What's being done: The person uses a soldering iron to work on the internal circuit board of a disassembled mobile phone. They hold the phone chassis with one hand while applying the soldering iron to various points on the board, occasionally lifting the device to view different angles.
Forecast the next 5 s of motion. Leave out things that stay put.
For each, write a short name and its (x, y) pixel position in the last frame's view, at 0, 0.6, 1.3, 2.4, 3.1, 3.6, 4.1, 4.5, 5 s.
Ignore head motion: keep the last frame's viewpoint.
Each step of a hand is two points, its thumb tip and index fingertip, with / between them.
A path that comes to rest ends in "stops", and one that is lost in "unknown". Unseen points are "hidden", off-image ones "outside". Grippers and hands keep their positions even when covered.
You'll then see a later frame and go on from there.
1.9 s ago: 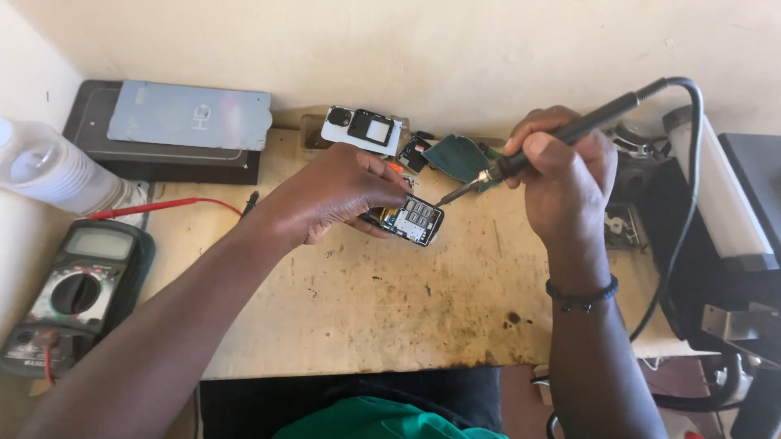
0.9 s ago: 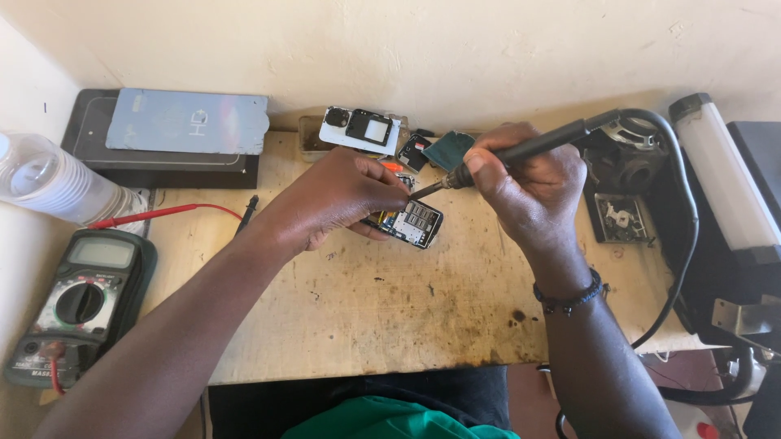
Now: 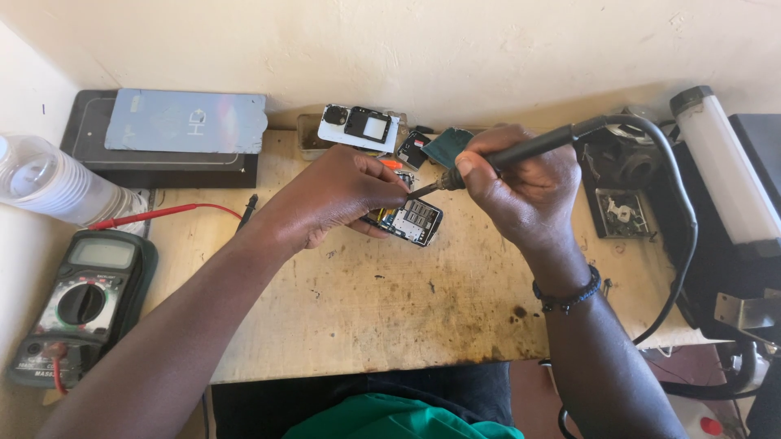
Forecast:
soldering iron: (495, 160) (490, 172) (512, 162) (490, 178) (484, 184) (494, 179) (507, 173) (500, 175) (540, 140)
left hand: (411, 203)/(410, 193) (415, 204)/(408, 197) (411, 204)/(407, 195) (420, 206)/(410, 202) (418, 198)/(409, 195) (418, 197)/(408, 196) (411, 199)/(408, 193) (406, 200)/(409, 193) (402, 190)/(395, 203)
right hand: (459, 155)/(459, 164) (450, 165)/(455, 172) (477, 152)/(480, 156) (452, 167)/(459, 173) (446, 172)/(454, 181) (456, 168)/(463, 175) (471, 158)/(476, 165) (464, 161)/(468, 169) (514, 132)/(520, 126)

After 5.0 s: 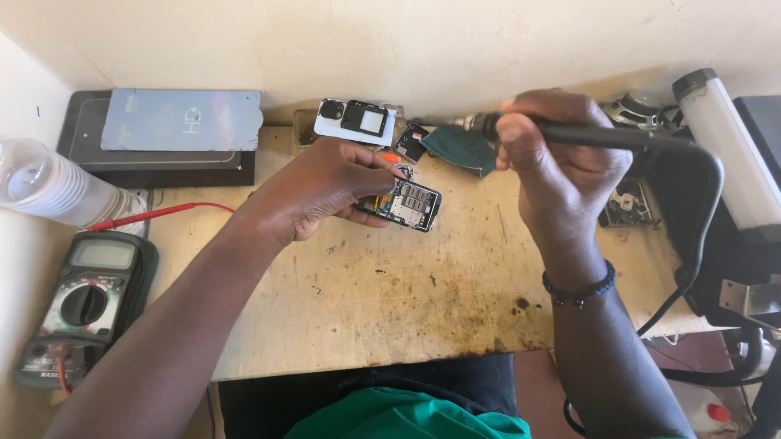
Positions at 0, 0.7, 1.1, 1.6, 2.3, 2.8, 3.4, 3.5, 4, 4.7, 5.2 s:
soldering iron: (537, 129) (457, 102) (463, 104) (465, 105) (462, 107) (459, 108) (466, 106) (466, 106) (464, 105) (460, 108) (452, 111)
phone chassis with circuit board: (400, 202) (404, 156) (408, 153) (409, 149) (408, 149) (407, 149) (412, 145) (412, 145) (411, 144) (409, 145) (403, 149)
left hand: (398, 184)/(392, 198) (391, 141)/(412, 134) (394, 138)/(414, 124) (386, 129)/(412, 120) (395, 134)/(416, 122) (396, 136)/(412, 121) (386, 128)/(412, 115) (387, 125)/(412, 117) (395, 128)/(412, 118) stops
right hand: (510, 122)/(516, 115) (406, 190)/(425, 133) (410, 180)/(430, 131) (413, 175)/(432, 134) (413, 171)/(429, 136) (413, 171)/(426, 137) (414, 169)/(433, 136) (414, 169)/(433, 135) (415, 167)/(431, 133) (412, 167)/(427, 134) (405, 175)/(420, 141)

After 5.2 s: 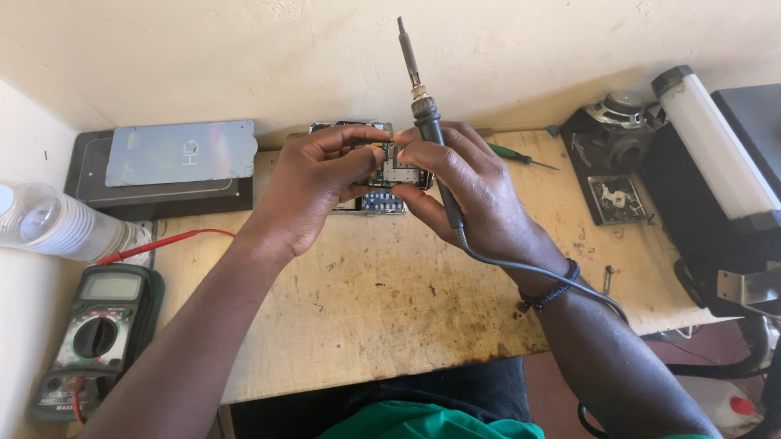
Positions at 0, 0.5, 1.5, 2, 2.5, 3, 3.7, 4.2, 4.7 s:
soldering iron: (431, 127) (438, 124) (436, 125) (433, 126) (431, 127) (431, 127) (450, 121) (460, 113) (455, 117)
phone chassis with circuit board: (388, 165) (395, 161) (394, 161) (392, 162) (391, 163) (390, 163) (398, 161) (402, 148) (397, 144)
left hand: (382, 149)/(395, 140) (364, 144)/(394, 127) (375, 152)/(388, 134) (376, 151)/(392, 135) (377, 151)/(394, 138) (379, 152)/(395, 135) (376, 144)/(403, 145) (372, 130)/(403, 133) (372, 127)/(402, 107)
right hand: (392, 189)/(402, 157) (396, 185)/(409, 155) (394, 184)/(407, 156) (393, 187)/(403, 156) (392, 188)/(402, 156) (393, 188)/(403, 157) (401, 187)/(421, 151) (405, 175)/(425, 139) (396, 177)/(421, 143)

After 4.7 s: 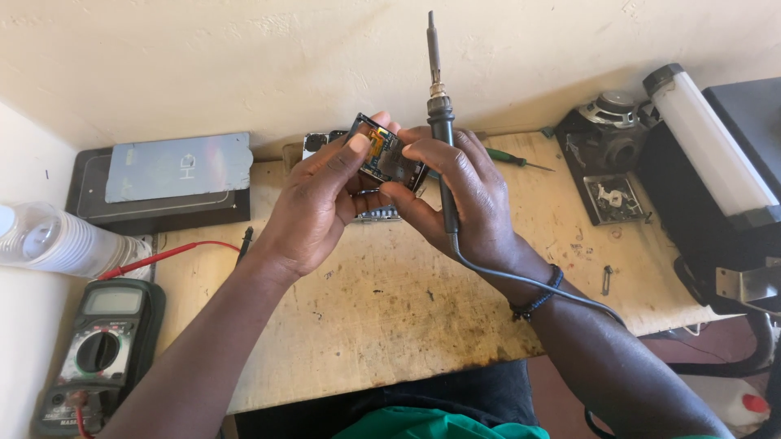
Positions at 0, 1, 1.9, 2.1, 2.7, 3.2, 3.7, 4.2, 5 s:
soldering iron: (442, 126) (425, 136) (419, 139) (418, 140) (419, 138) (398, 146) (409, 138) (484, 114) (415, 128)
phone chassis with circuit board: (386, 154) (378, 163) (374, 168) (374, 168) (369, 172) (371, 182) (375, 182) (376, 179) (371, 165)
left hand: (360, 138)/(391, 116) (360, 142)/(389, 134) (363, 146)/(388, 141) (363, 147)/(387, 140) (359, 147)/(384, 150) (362, 149)/(391, 156) (368, 156)/(388, 164) (364, 155)/(386, 155) (356, 144)/(378, 143)
right hand: (387, 186)/(408, 152) (376, 192)/(395, 164) (370, 197)/(389, 167) (369, 199)/(387, 166) (395, 175)/(388, 158) (387, 183)/(378, 176) (397, 172)/(386, 165) (497, 144)/(478, 87) (383, 208)/(391, 147)

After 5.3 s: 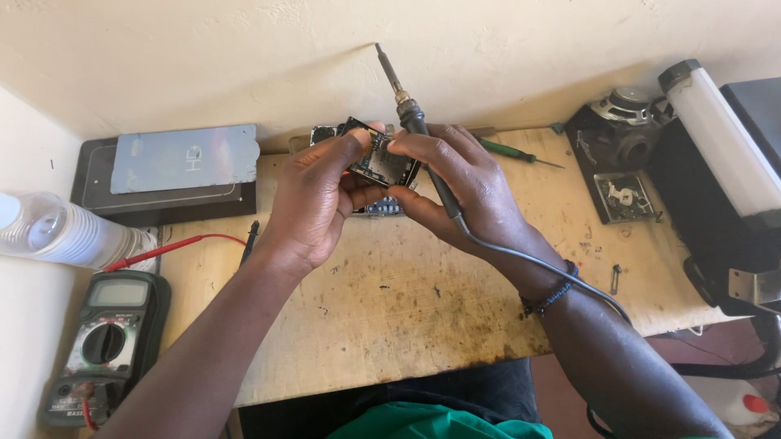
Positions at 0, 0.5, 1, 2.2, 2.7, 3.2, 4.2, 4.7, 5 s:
soldering iron: (417, 129) (427, 122) (435, 122) (448, 117) (434, 126) (425, 135) (415, 139) stops
phone chassis with circuit board: (378, 155) (383, 146) (387, 144) (397, 141) (391, 151) (385, 161) (373, 169) stops
left hand: (364, 133)/(389, 134) (334, 119)/(366, 126) (339, 143)/(370, 122) (355, 156)/(367, 110) (357, 135)/(367, 115) (362, 143)/(372, 127) (358, 151)/(383, 143) (360, 152)/(387, 139) (361, 152)/(388, 138)
right hand: (388, 189)/(390, 145) (391, 183)/(400, 138) (393, 182)/(407, 143) (405, 176)/(420, 135) (399, 181)/(408, 144) (394, 189)/(398, 154) (384, 196)/(389, 159) stops

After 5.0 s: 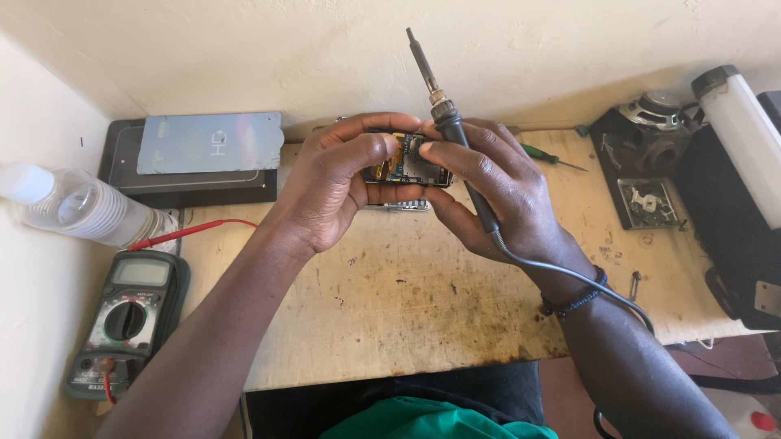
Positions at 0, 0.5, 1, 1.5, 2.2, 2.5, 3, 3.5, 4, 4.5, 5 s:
soldering iron: (451, 129) (477, 124) (566, 106) (548, 136) (545, 153) (538, 154) (530, 159) (522, 165) (514, 176) (527, 163) (524, 166)
phone chassis with circuit board: (408, 159) (406, 156) (414, 181) (417, 222) (416, 245) (412, 246) (410, 260) stops
left hand: (395, 142)/(422, 130) (391, 137)/(413, 129) (402, 159)/(417, 155) (420, 203)/(434, 203) (427, 215)/(424, 208) (415, 277)/(415, 206) (384, 287)/(393, 233) (397, 293)/(415, 232) (388, 286)/(414, 241) (387, 286)/(410, 256) (392, 286)/(409, 256)
right hand: (420, 189)/(425, 149) (451, 170)/(452, 144) (640, 89)/(562, 97) (517, 147)/(517, 150) (522, 161)/(513, 155) (512, 161)/(503, 159) (506, 169)/(499, 164) (501, 174)/(494, 172) (488, 191)/(481, 186) (500, 173)/(499, 170) (498, 176)/(494, 173)

